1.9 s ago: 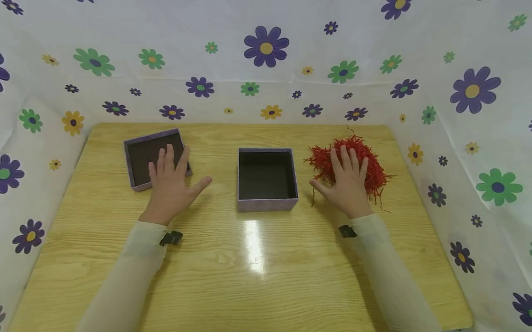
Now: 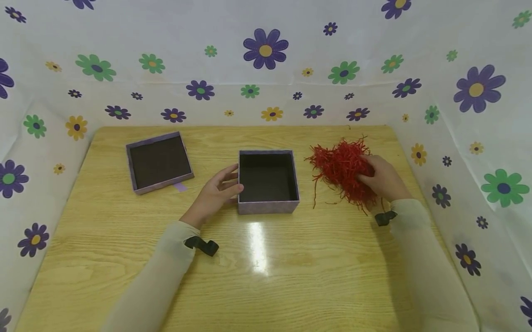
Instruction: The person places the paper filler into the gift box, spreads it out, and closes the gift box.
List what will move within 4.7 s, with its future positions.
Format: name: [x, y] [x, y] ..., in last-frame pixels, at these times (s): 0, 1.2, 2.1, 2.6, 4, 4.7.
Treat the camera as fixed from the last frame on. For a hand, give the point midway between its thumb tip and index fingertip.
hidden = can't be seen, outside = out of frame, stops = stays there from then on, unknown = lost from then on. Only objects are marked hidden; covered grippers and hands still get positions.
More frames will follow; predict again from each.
bunch of red shredded paper filler: [346, 165] [351, 161] [353, 157] [351, 156] [301, 144] [258, 168]
right hand: [355, 166] [363, 157] [363, 147] [359, 151] [311, 142] [263, 164]

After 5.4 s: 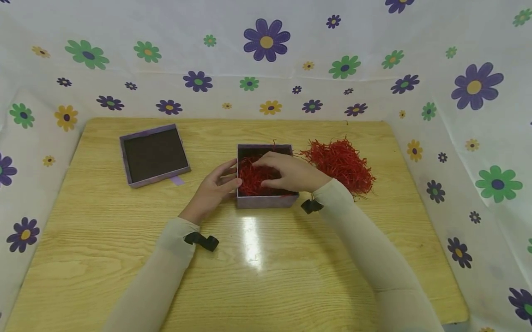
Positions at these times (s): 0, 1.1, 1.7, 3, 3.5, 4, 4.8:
right hand: [259, 175] [264, 177] [341, 157] [342, 167] [349, 162] [352, 159] [354, 155]

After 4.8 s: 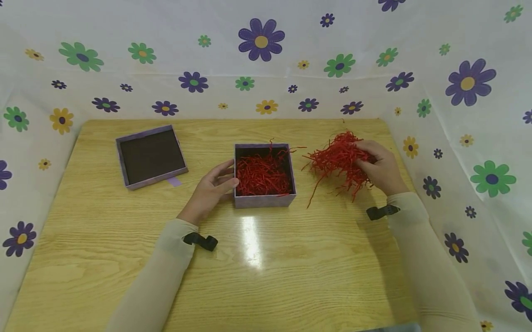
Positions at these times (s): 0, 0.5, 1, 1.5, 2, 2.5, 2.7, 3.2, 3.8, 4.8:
bunch of red shredded paper filler: [341, 159] [339, 154] [331, 149] [315, 142] [279, 147] [261, 167] [258, 172] stops
right hand: [351, 152] [350, 148] [341, 141] [327, 135] [290, 142] [260, 164] [254, 171] [246, 182] [257, 165] [243, 183]

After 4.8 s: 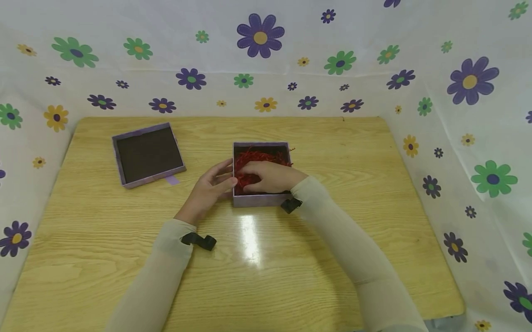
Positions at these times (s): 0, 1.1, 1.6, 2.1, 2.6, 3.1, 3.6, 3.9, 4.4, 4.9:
right hand: [242, 182] [246, 185] [257, 161] [253, 160] [244, 176] [286, 148] [291, 151] [281, 154] [288, 157] [283, 158]

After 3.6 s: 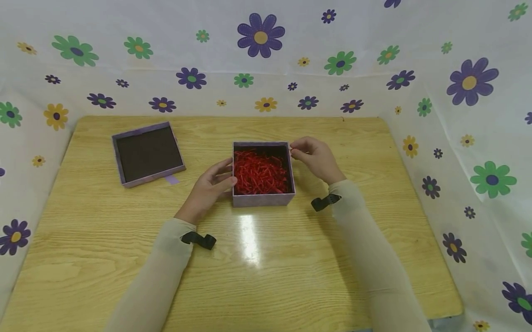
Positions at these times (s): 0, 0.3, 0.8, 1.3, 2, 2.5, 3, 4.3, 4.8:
purple gift box lid with ribbon bow: [149, 154] [149, 154] [149, 154] [149, 154] [149, 154] [149, 154] [149, 154] [167, 145] [190, 129]
left hand: [237, 168] [237, 168] [237, 168] [237, 168] [237, 168] [220, 160] [128, 143] [143, 153] [162, 134]
right hand: [291, 150] [281, 154] [287, 157] [283, 158] [290, 161] [291, 162] [291, 163] [293, 163] [292, 141]

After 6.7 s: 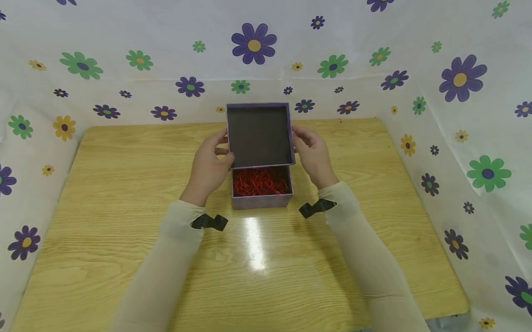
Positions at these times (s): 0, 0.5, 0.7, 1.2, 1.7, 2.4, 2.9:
purple gift box lid with ribbon bow: [260, 135] [259, 125] [259, 123] [258, 133] [261, 143] [262, 161] [260, 168]
left hand: [233, 140] [235, 135] [232, 137] [229, 137] [233, 150] [237, 174] [239, 180]
right hand: [292, 133] [293, 131] [294, 134] [296, 139] [295, 150] [291, 169] [289, 176]

